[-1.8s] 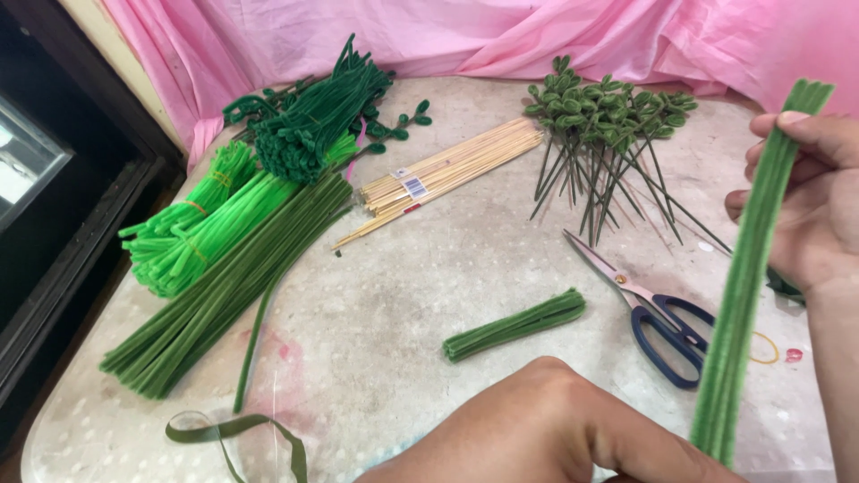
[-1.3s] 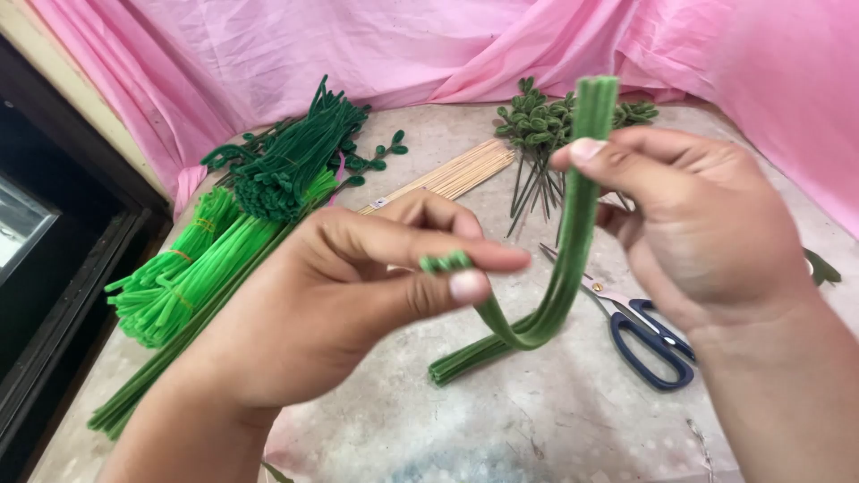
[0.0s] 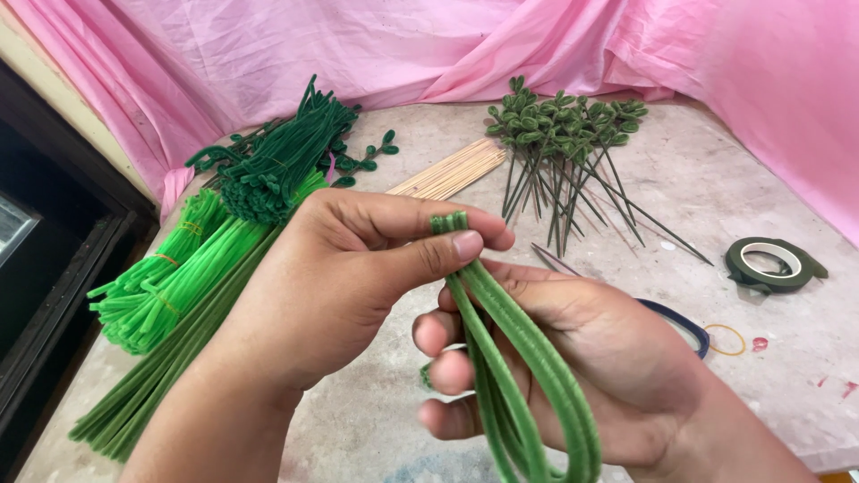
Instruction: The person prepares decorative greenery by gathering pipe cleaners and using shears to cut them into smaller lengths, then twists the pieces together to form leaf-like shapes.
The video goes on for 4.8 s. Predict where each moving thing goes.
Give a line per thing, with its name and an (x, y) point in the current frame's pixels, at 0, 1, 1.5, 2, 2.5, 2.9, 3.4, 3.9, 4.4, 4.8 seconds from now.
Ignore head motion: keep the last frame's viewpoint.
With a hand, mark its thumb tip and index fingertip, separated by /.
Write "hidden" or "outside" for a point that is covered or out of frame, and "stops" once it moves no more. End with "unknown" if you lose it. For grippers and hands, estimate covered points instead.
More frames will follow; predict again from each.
small bunch of olive green pipe cleaners: (537, 376) (533, 372) (541, 362) (515, 361) (536, 369) (513, 354) (506, 364) (515, 359) (512, 367) (509, 373)
left hand: (480, 242)/(503, 237) (473, 285)/(489, 281) (466, 284)/(482, 279) (468, 281)/(470, 190) (482, 288)/(509, 249) (471, 259)/(486, 238) (470, 251)/(535, 263) (474, 249)/(489, 246) (471, 262)/(491, 267) (485, 263)/(537, 271)
right hand: (469, 268)/(438, 303) (468, 306)/(454, 321) (462, 301)/(462, 325) (464, 315)/(456, 312) (474, 308)/(475, 353) (478, 274)/(439, 327) (468, 284)/(482, 344) (484, 289)/(484, 339) (484, 294)/(473, 341) (480, 298)/(436, 300)

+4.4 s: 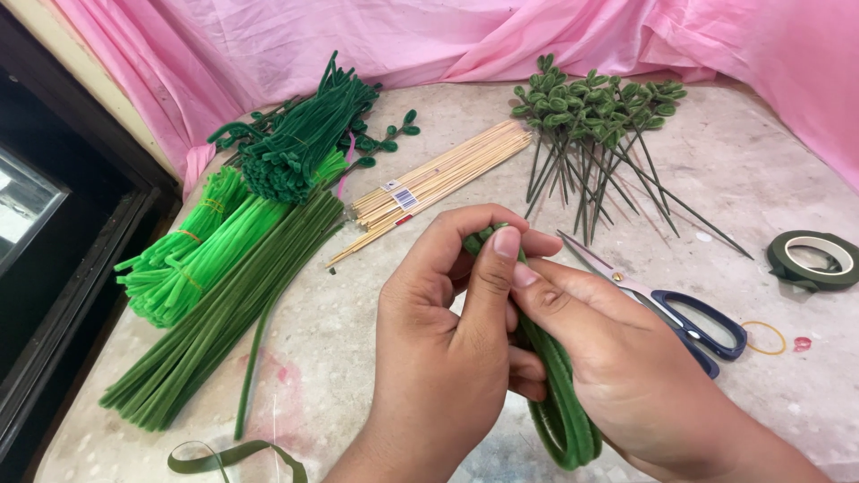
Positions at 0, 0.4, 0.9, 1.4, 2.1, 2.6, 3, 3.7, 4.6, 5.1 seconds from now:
small bunch of olive green pipe cleaners: (544, 346) (538, 353) (467, 318) (255, 216) (172, 166) (158, 108) (228, 127) (251, 155) (261, 157) (285, 170)
scissors with navy blue handles: (643, 298) (643, 298) (643, 298) (643, 298) (634, 273) (366, 303) hidden hidden (350, 312) hidden
left hand: (507, 236)/(528, 242) (520, 239)/(572, 250) (420, 217)/(460, 264) (188, 115)/(201, 150) (21, 57)/(63, 157) (72, 45)/(59, 93) (139, 85)/(130, 109) (188, 121)/(171, 135) (183, 142)/(182, 146) (193, 138)/(206, 161)
right hand: (515, 273)/(501, 320) (510, 276)/(463, 278) (475, 336)/(487, 392) (554, 334)/(567, 421) (664, 302)/(668, 309) (498, 432)/(465, 361) (470, 446)/(459, 371) (478, 423)/(462, 382) (497, 406)/(429, 381) (526, 367)/(414, 365)

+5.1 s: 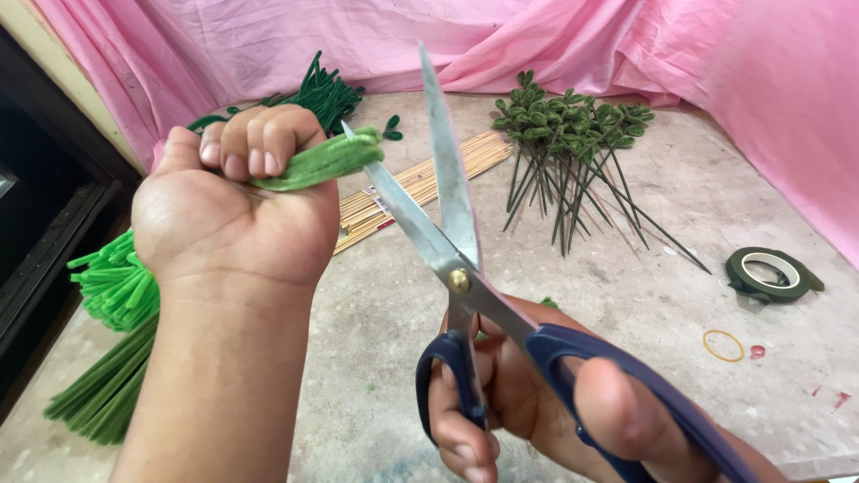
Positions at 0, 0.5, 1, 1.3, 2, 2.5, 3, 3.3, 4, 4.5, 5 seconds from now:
small bunch of olive green pipe cleaners: (285, 172) (269, 157) (343, 203) (358, 229) (283, 262) (370, 287) (376, 298) stops
scissors with navy blue handles: (466, 294) (459, 322) (468, 257) (451, 247) (607, 228) (667, 248) (657, 272) (657, 273) (653, 270) stops
left hand: (186, 133)/(204, 159) (151, 121)/(176, 148) (205, 127)/(231, 199) (241, 149)/(255, 228) (330, 261)/(297, 306) (423, 282)/(414, 242) (444, 284)/(429, 246) (434, 293)/(403, 235) (416, 296)/(402, 296) stops
right hand: (598, 384)/(439, 378) (616, 409)/(430, 386) (618, 316)/(420, 380) (644, 251)/(414, 379) (604, 247)/(601, 310) (641, 279)/(693, 313) (648, 302)/(681, 323) (646, 303)/(685, 325) (648, 301)/(685, 327) (647, 299)/(682, 324) (640, 303)/(678, 331)

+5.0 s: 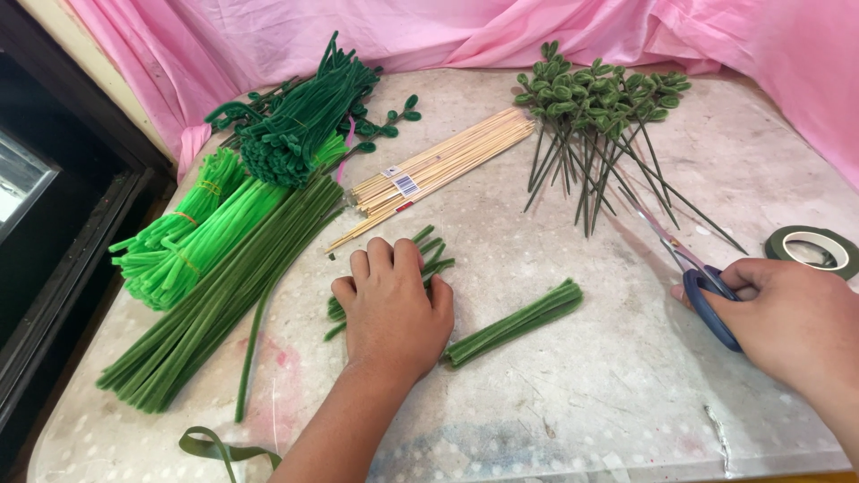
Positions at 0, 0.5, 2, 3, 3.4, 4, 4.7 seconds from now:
small bunch of olive green pipe cleaners: (389, 282) (385, 280) (374, 289) stops
scissors with navy blue handles: (683, 255) (683, 250) (737, 268) stops
single short olive green pipe cleaner: hidden hidden hidden (540, 297) (576, 277) (594, 319) (554, 295)
left hand: (432, 282)/(416, 278) (434, 280)/(418, 269) (531, 309)/(539, 311) (533, 308)/(540, 303) (569, 290)/(578, 294) (546, 252)/(551, 260) (540, 266)/(533, 326)
right hand: (673, 288)/(716, 318) (676, 280)/(714, 308) (584, 300)/(578, 301) (596, 273)/(589, 273) (586, 277)/(589, 273) (579, 273)/(571, 268) (563, 297)/(552, 305)

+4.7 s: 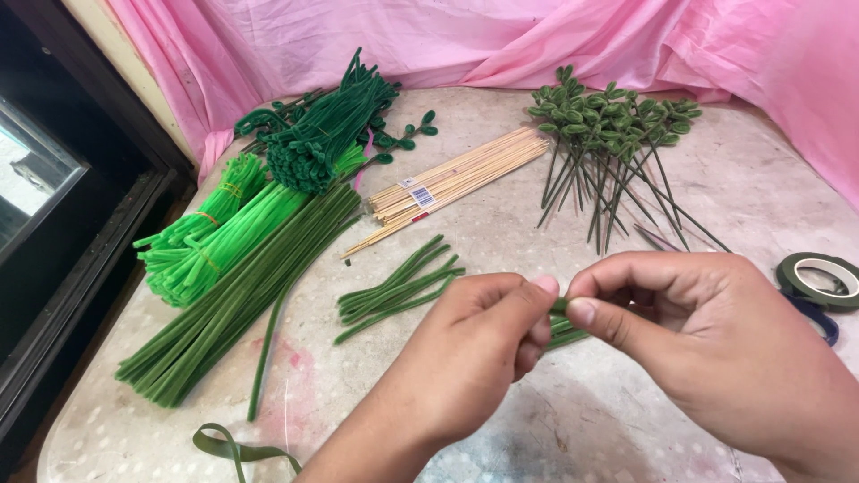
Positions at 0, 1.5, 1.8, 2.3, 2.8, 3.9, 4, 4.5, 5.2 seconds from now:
single short olive green pipe cleaner: (562, 307) (603, 329) (603, 337) (565, 299) (537, 264) (523, 232) (522, 252) (537, 301) (562, 234)
left hand: (550, 278)/(542, 337) (555, 303)/(535, 368) (555, 328)/(515, 370) (553, 294)/(553, 306) (525, 253)/(528, 265) (507, 253)/(499, 263) (513, 254)/(504, 268) (531, 254)/(531, 276) (542, 243)/(541, 267)
right hand: (571, 311)/(560, 318) (572, 336)/(564, 355) (563, 347)/(555, 367) (573, 306)/(566, 333) (542, 274)/(531, 283) (527, 250)/(522, 247) (531, 250)/(527, 248) (550, 271)/(545, 284) (558, 260)/(560, 265)

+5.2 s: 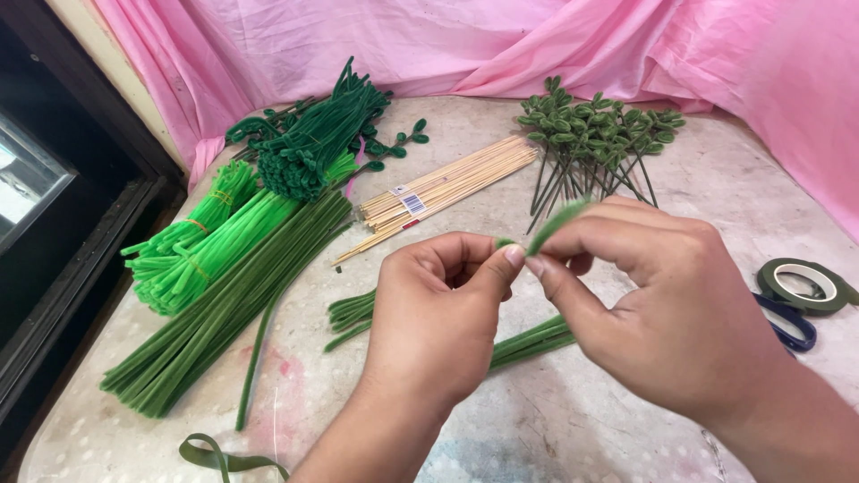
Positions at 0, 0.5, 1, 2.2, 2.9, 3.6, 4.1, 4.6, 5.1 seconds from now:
single short olive green pipe cleaner: (538, 240) (574, 214) (558, 199) (581, 269) (617, 228) (564, 244) (575, 266) (540, 302) (575, 258)
left hand: (521, 249)/(520, 272) (544, 252)/(540, 249) (521, 240)/(521, 244) (555, 331)/(531, 339) (568, 278)/(557, 225) (535, 237)/(522, 267) (549, 283)/(519, 309) (505, 330)/(504, 330) (569, 293)/(574, 297)
right hand: (533, 265)/(535, 270) (556, 251)/(559, 260) (550, 237)/(549, 225) (572, 302)/(575, 319) (600, 242)/(602, 241) (564, 257)/(559, 268) (573, 281)/(568, 299) (534, 319)/(572, 358) (572, 276)/(575, 291)

